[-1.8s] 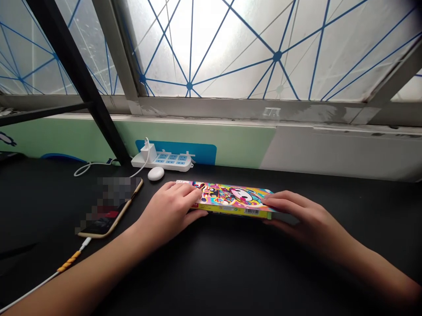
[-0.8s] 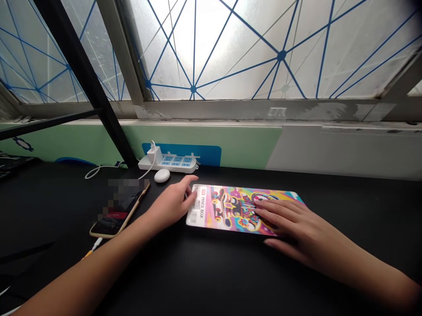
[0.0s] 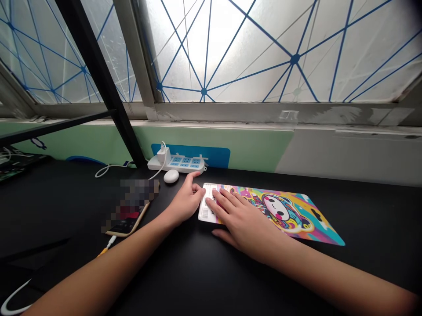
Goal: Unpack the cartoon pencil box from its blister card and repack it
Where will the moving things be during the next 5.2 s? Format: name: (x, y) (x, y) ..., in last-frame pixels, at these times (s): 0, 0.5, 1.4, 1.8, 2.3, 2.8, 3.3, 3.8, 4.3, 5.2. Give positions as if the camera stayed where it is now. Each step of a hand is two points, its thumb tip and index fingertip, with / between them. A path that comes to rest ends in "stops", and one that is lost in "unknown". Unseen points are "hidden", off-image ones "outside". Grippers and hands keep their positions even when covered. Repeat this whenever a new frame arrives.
green cartoon pencil box: hidden hidden (230, 201) (235, 203) (230, 198) (230, 198) (243, 194) stops
colorful printed backing card: (264, 212) (267, 209) (319, 217) (318, 218) (324, 217) (362, 218) (265, 242) (262, 238) (257, 233) (256, 231)
clear plastic blister tray: hidden (204, 202) (238, 205) (243, 205) (240, 201) (241, 203) (251, 199) stops
left hand: (207, 189)/(202, 174) (206, 187)/(199, 174) (197, 185)/(202, 179) (236, 223)/(236, 195) (215, 209)/(225, 192) (219, 210)/(220, 190) (234, 196)/(236, 188) (230, 200)/(235, 186) (231, 196)/(234, 187) (229, 194)/(234, 186)
right hand: (214, 229)/(207, 201) (226, 234)/(213, 200) (274, 230)/(259, 204) (276, 221)/(254, 207) (290, 221)/(261, 207) (337, 214)/(295, 195) (213, 262)/(207, 234) (209, 258)/(206, 228) (209, 248)/(202, 226) (209, 244)/(209, 237)

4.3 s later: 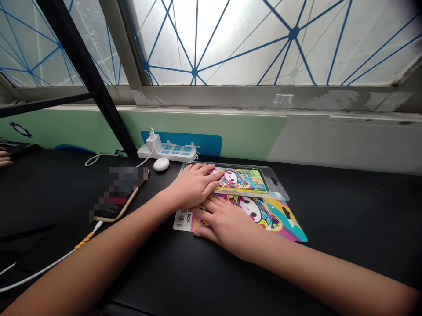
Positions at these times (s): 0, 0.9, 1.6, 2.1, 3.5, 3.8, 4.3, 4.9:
green cartoon pencil box: (231, 180) (231, 180) (231, 180) (231, 180) (223, 175) (240, 205) (240, 222) (245, 226)
colorful printed backing card: (241, 216) (239, 214) (235, 209) stops
left hand: (218, 182)/(224, 174) (217, 181)/(223, 173) (218, 181)/(224, 172) (218, 181)/(223, 171) (202, 174)/(200, 162) (198, 212)/(211, 207) (188, 242)/(198, 201) (186, 237)/(193, 187)
right hand: (194, 231)/(189, 211) (194, 227)/(195, 221) (196, 238)/(197, 236) (196, 239)/(198, 238) (245, 178)/(248, 171) (292, 221)/(276, 208) (270, 247)/(267, 215) (298, 207)/(288, 211)

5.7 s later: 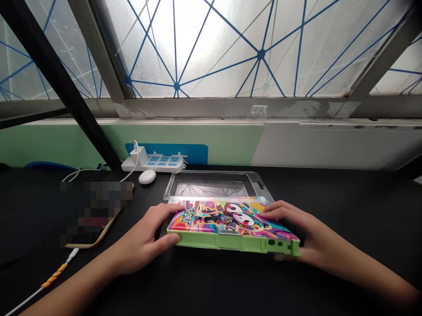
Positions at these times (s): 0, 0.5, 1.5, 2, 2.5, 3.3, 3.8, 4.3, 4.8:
green cartoon pencil box: (231, 226) (231, 228) (222, 225) (224, 223) (228, 233) (228, 227) (224, 224) (216, 182) (213, 184)
left hand: (177, 235)/(183, 208) (183, 233)/(184, 208) (179, 249)/(177, 195) (183, 247)/(187, 210) (180, 243)/(185, 206) (158, 228)/(180, 200) (175, 243)/(178, 202) (188, 190)/(183, 168) (186, 190)/(181, 173)
right hand: (276, 257)/(261, 221) (266, 217)/(260, 208) (224, 208)/(220, 213) (233, 205)/(221, 203) (274, 275)/(254, 238) (289, 237)/(264, 202) (272, 239)/(257, 194) (246, 189)/(245, 168) (246, 190)/(241, 176)

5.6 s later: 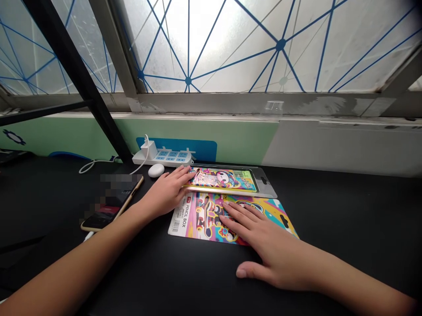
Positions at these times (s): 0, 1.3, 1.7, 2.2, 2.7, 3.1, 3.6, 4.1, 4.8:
green cartoon pencil box: (221, 180) (221, 180) (212, 195) (214, 205) (213, 205) (216, 205) (215, 205) (215, 204) (218, 206)
colorful printed backing card: (231, 219) (263, 261) (297, 210) (304, 221) (313, 221) (308, 219) (312, 219) (312, 220) (327, 226)
clear plastic blister tray: (226, 182) (226, 182) (216, 197) (218, 207) (218, 207) (220, 207) (219, 207) (220, 207) (223, 208)
left hand: (189, 187)/(195, 175) (204, 194)/(208, 178) (205, 201)/(206, 187) (205, 211)/(213, 194) (203, 208)/(212, 195) (206, 209)/(214, 196) stops
right hand: (237, 278)/(218, 220) (247, 212)/(259, 214) (277, 187)/(282, 192) (267, 198)/(272, 203) (277, 200)/(292, 204) (272, 195)/(288, 200) (275, 196)/(290, 201) (271, 195)/(288, 202) (267, 204)/(281, 204)

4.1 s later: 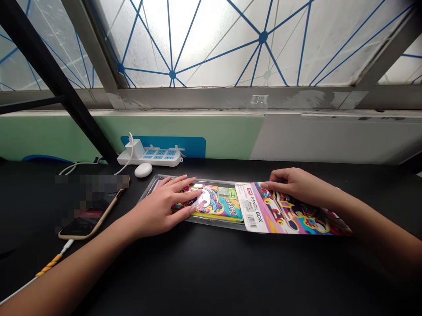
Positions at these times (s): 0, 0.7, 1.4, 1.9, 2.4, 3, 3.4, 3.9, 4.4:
green cartoon pencil box: (203, 200) (205, 202) (205, 201) (213, 210) (216, 211) (199, 210) hidden hidden hidden
colorful printed backing card: (295, 209) (308, 214) (321, 210) (296, 223) (305, 222) (272, 217) (229, 211) (231, 213) (233, 214)
clear plastic blister tray: (207, 202) (209, 204) (209, 203) (216, 211) (218, 213) (198, 213) (181, 213) (162, 214) hidden
left hand: (195, 208)/(204, 193) (195, 209)/(204, 194) (195, 209)/(204, 194) (207, 218)/(214, 199) (164, 167)/(178, 168) (154, 167)/(178, 166) (158, 167)/(176, 167) (155, 165)/(170, 163) (173, 189)/(174, 165)
right hand: (259, 187)/(275, 193) (255, 196)/(268, 195) (258, 193)/(271, 191) (242, 199)/(253, 200) (256, 201)/(261, 200) (222, 196)/(225, 188) (177, 192)/(183, 184) (269, 176)/(262, 173) (270, 181)/(264, 181)

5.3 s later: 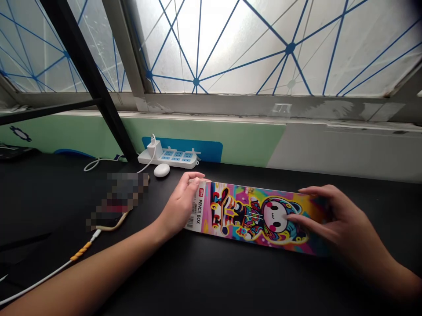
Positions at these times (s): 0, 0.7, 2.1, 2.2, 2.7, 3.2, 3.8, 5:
green cartoon pencil box: hidden (245, 210) (243, 198) (244, 198) (239, 218) hidden hidden hidden
colorful printed backing card: (257, 216) (252, 223) (251, 184) (254, 189) (250, 205) (246, 206) (256, 205) (264, 205)
clear plastic blister tray: hidden (250, 214) (246, 199) (247, 198) (241, 219) hidden hidden (201, 203)
left hand: (199, 176)/(204, 178) (210, 197)/(216, 200) (203, 185)/(197, 157) (195, 176)/(197, 165) (190, 172)/(192, 187) (194, 185)/(193, 170) (205, 194)/(205, 178) (210, 188)/(209, 179)
right hand: (289, 212)/(299, 195) (294, 229)/(287, 196) (287, 218)/(290, 194) (288, 216)/(293, 196) (288, 226)/(273, 202) (289, 238)/(271, 200) (291, 234)/(276, 204) (221, 237)/(211, 201)

